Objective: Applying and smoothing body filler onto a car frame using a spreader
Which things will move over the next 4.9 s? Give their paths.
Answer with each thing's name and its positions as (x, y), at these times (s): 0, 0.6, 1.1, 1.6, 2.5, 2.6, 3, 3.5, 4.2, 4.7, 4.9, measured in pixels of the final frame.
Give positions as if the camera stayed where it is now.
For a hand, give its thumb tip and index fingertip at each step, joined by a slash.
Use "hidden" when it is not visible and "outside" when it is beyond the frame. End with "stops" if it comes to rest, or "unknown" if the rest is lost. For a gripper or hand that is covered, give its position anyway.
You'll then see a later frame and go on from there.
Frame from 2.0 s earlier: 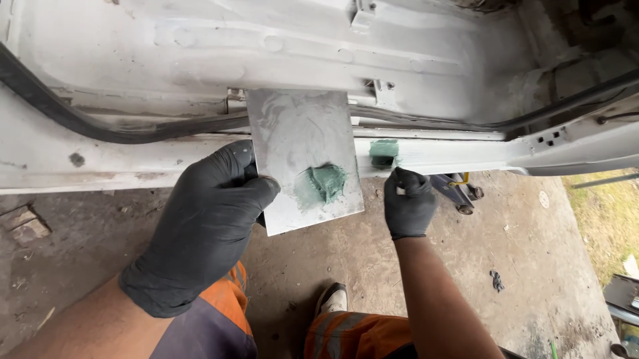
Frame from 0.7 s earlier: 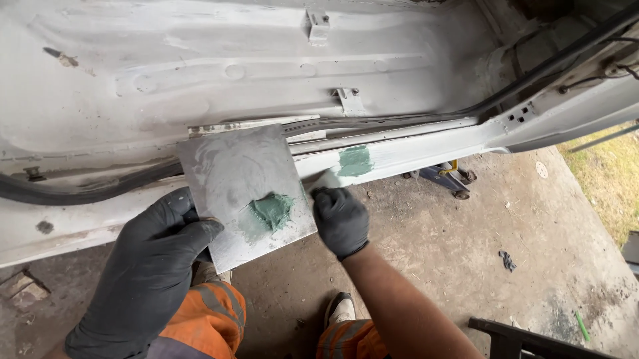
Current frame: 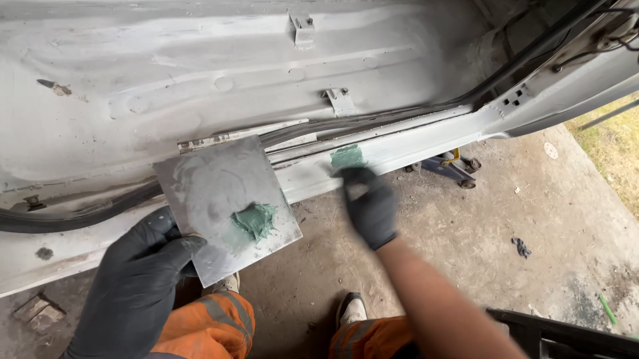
square metal mixing board: (229, 208) (246, 205) (239, 205) (247, 207) (240, 205) (240, 208) (246, 207) (245, 206) (249, 203) (243, 204) (244, 203)
flat metal filler spreader: (345, 173) (347, 174) (353, 173) (392, 182) (329, 175) (334, 177) (344, 178) (356, 179) (358, 181) (374, 176) (369, 180)
left hand: (199, 241)/(207, 217) (217, 235)/(223, 211) (213, 236)/(220, 212) (220, 237)/(224, 219) (212, 234)/(225, 219) (212, 237)/(224, 222) (220, 236)/(234, 217) (215, 237)/(225, 229) (224, 233)/(227, 214) (219, 233)/(219, 210) (219, 234)/(219, 210)
right hand: (347, 176)/(345, 177) (357, 180)/(351, 190) (349, 180)/(351, 191) (381, 183)/(381, 179) (332, 175)/(325, 178) (344, 174)/(340, 174) (313, 175)/(316, 174) (375, 191)/(389, 184) (374, 187)/(387, 183) (388, 182)/(401, 178) (386, 182)/(397, 180)

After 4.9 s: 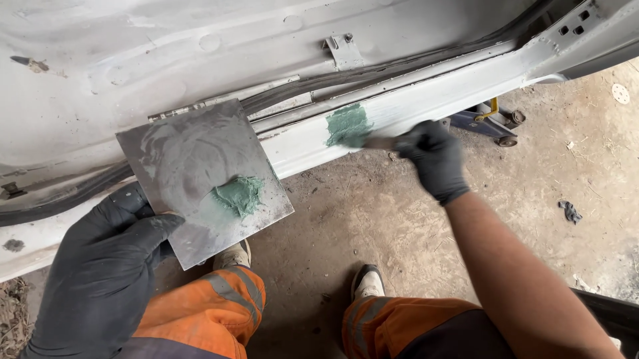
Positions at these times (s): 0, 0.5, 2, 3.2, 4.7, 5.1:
square metal mixing board: (206, 182) (209, 182) (189, 197) (211, 187) (219, 188) (224, 190)
flat metal filler spreader: (375, 143) (368, 144) (337, 147) (383, 143) (396, 123) (388, 121)
left hand: (175, 219)/(176, 191) (178, 220)/(175, 196) (158, 231)/(153, 248) (180, 222)/(185, 196) (186, 221)/(193, 194) (190, 221)/(198, 198)
right hand: (396, 144)/(409, 141) (390, 146)/(402, 141) (347, 162)/(349, 172) (393, 151)/(405, 145) (404, 119)/(410, 125) (397, 114)/(402, 117)

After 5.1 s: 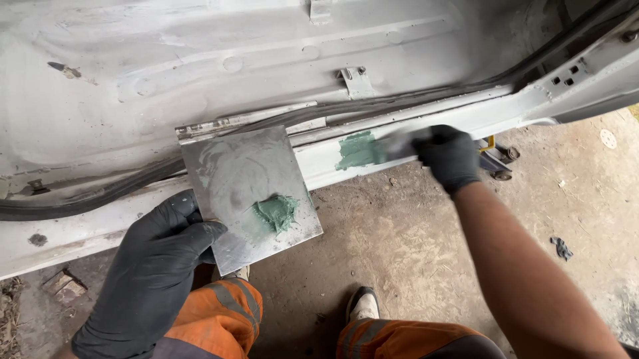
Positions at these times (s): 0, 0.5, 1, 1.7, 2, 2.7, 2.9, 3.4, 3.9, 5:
square metal mixing board: (252, 198) (252, 195) (256, 196) (259, 197) (258, 196) (263, 198) (261, 198) (244, 193) (232, 191) (237, 193)
flat metal filler spreader: (401, 146) (408, 145) (424, 133) (386, 142) (405, 140) (416, 138) (433, 141) (336, 152) (351, 149) (394, 143)
left hand: (219, 225)/(226, 204) (221, 224)/(228, 200) (224, 224)/(232, 200) (227, 223)/(233, 206) (225, 223)/(230, 202) (228, 226)/(232, 214) (226, 224)/(233, 206) (209, 223)/(220, 216) (196, 224)/(204, 214) (203, 225)/(203, 203)
right hand: (411, 140)/(414, 143) (416, 144)/(421, 149) (428, 132)/(438, 137) (397, 136)/(399, 137) (417, 137)/(418, 132) (423, 135)/(429, 143) (436, 139)/(435, 142) (328, 159)/(332, 162) (343, 161)/(342, 156) (411, 138)/(406, 148)

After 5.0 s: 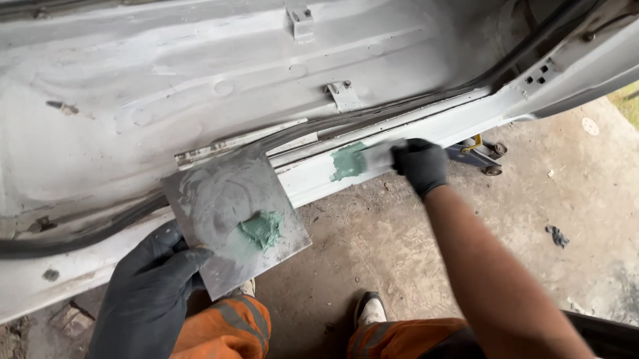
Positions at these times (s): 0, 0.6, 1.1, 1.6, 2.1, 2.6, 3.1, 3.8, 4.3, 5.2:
square metal mixing board: (237, 218) (236, 220) (248, 214) (243, 215) (249, 216) (250, 217) (252, 219) (276, 200) (294, 200) (240, 193)
flat metal filler spreader: (381, 156) (409, 147) (373, 178) (364, 179) (353, 185) (363, 157) (374, 159) (399, 196) (364, 216) (374, 161)
left hand: (207, 251)/(205, 230) (205, 250)/(199, 221) (219, 245)/(217, 221) (214, 248)/(214, 224) (221, 243)/(223, 219) (219, 246)/(224, 223) (222, 246)/(225, 224) (261, 235)/(265, 208) (279, 247)/(280, 231) (231, 223)/(229, 204)
right hand: (397, 149)/(393, 159) (422, 145)/(425, 148) (379, 171)/(365, 171) (373, 177)/(366, 173) (370, 182)/(362, 182) (372, 153)/(370, 152) (386, 154)/(389, 146) (413, 196)/(423, 199) (376, 226)/(377, 222) (373, 161)/(370, 160)

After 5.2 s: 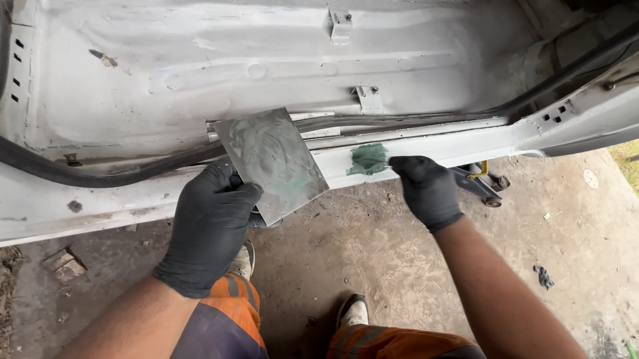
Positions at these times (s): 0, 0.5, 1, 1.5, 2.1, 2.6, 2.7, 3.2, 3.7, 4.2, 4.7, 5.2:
square metal mixing board: (271, 164) (273, 169) (247, 154) (253, 155) (264, 159) (264, 158) (266, 161) stops
flat metal filler spreader: (392, 163) (364, 159) (369, 181) (371, 158) (385, 159) (392, 178) (395, 173) (398, 155) (417, 146) (382, 162) (391, 156) (393, 171)
left hand: (258, 189)/(257, 172) (258, 188)/(257, 172) (240, 171)/(247, 161) (242, 176)/(249, 161) (250, 179)/(257, 166) (250, 183)/(258, 169) (251, 182)/(259, 168) (252, 185)/(259, 172) (252, 187)/(260, 177) stops
right hand: (391, 163)/(389, 160) (375, 167)/(367, 167) (398, 190)/(384, 185) (393, 180)/(371, 166) (407, 176)/(385, 164) (423, 198)/(396, 184) (423, 188)/(397, 171) (408, 153)/(404, 145) (421, 149)/(420, 145) (409, 179)/(388, 169) (416, 179)/(392, 161) (417, 189)/(392, 171)

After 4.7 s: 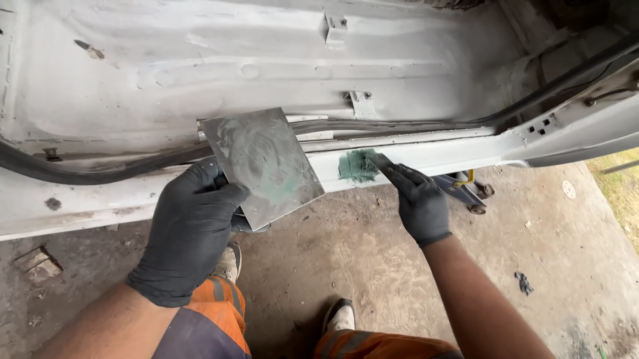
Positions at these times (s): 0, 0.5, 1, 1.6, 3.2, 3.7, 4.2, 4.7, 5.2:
square metal mixing board: (262, 167) (260, 167) (260, 169) (260, 169) (261, 170) (249, 169) (242, 172) (242, 175) (233, 177)
flat metal filler spreader: (381, 164) (384, 178) (374, 187) (370, 191) (372, 189) (368, 163) (380, 171) (385, 198) (374, 201)
left hand: (243, 189)/(254, 182) (242, 190)/(251, 183) (241, 193)/(253, 184) (242, 191)/(254, 179) (242, 194)/(249, 186) (232, 193)/(232, 189) (227, 192)/(229, 186) (226, 196)/(230, 184) (206, 211)/(211, 202)
right hand: (406, 186)/(383, 168) (406, 197)/(382, 178) (395, 207)/(377, 193) (390, 210)/(375, 199) (384, 204)/(394, 206) (375, 145)/(374, 155) (405, 153)/(410, 163) (386, 212)/(390, 200) (387, 222)/(381, 213)

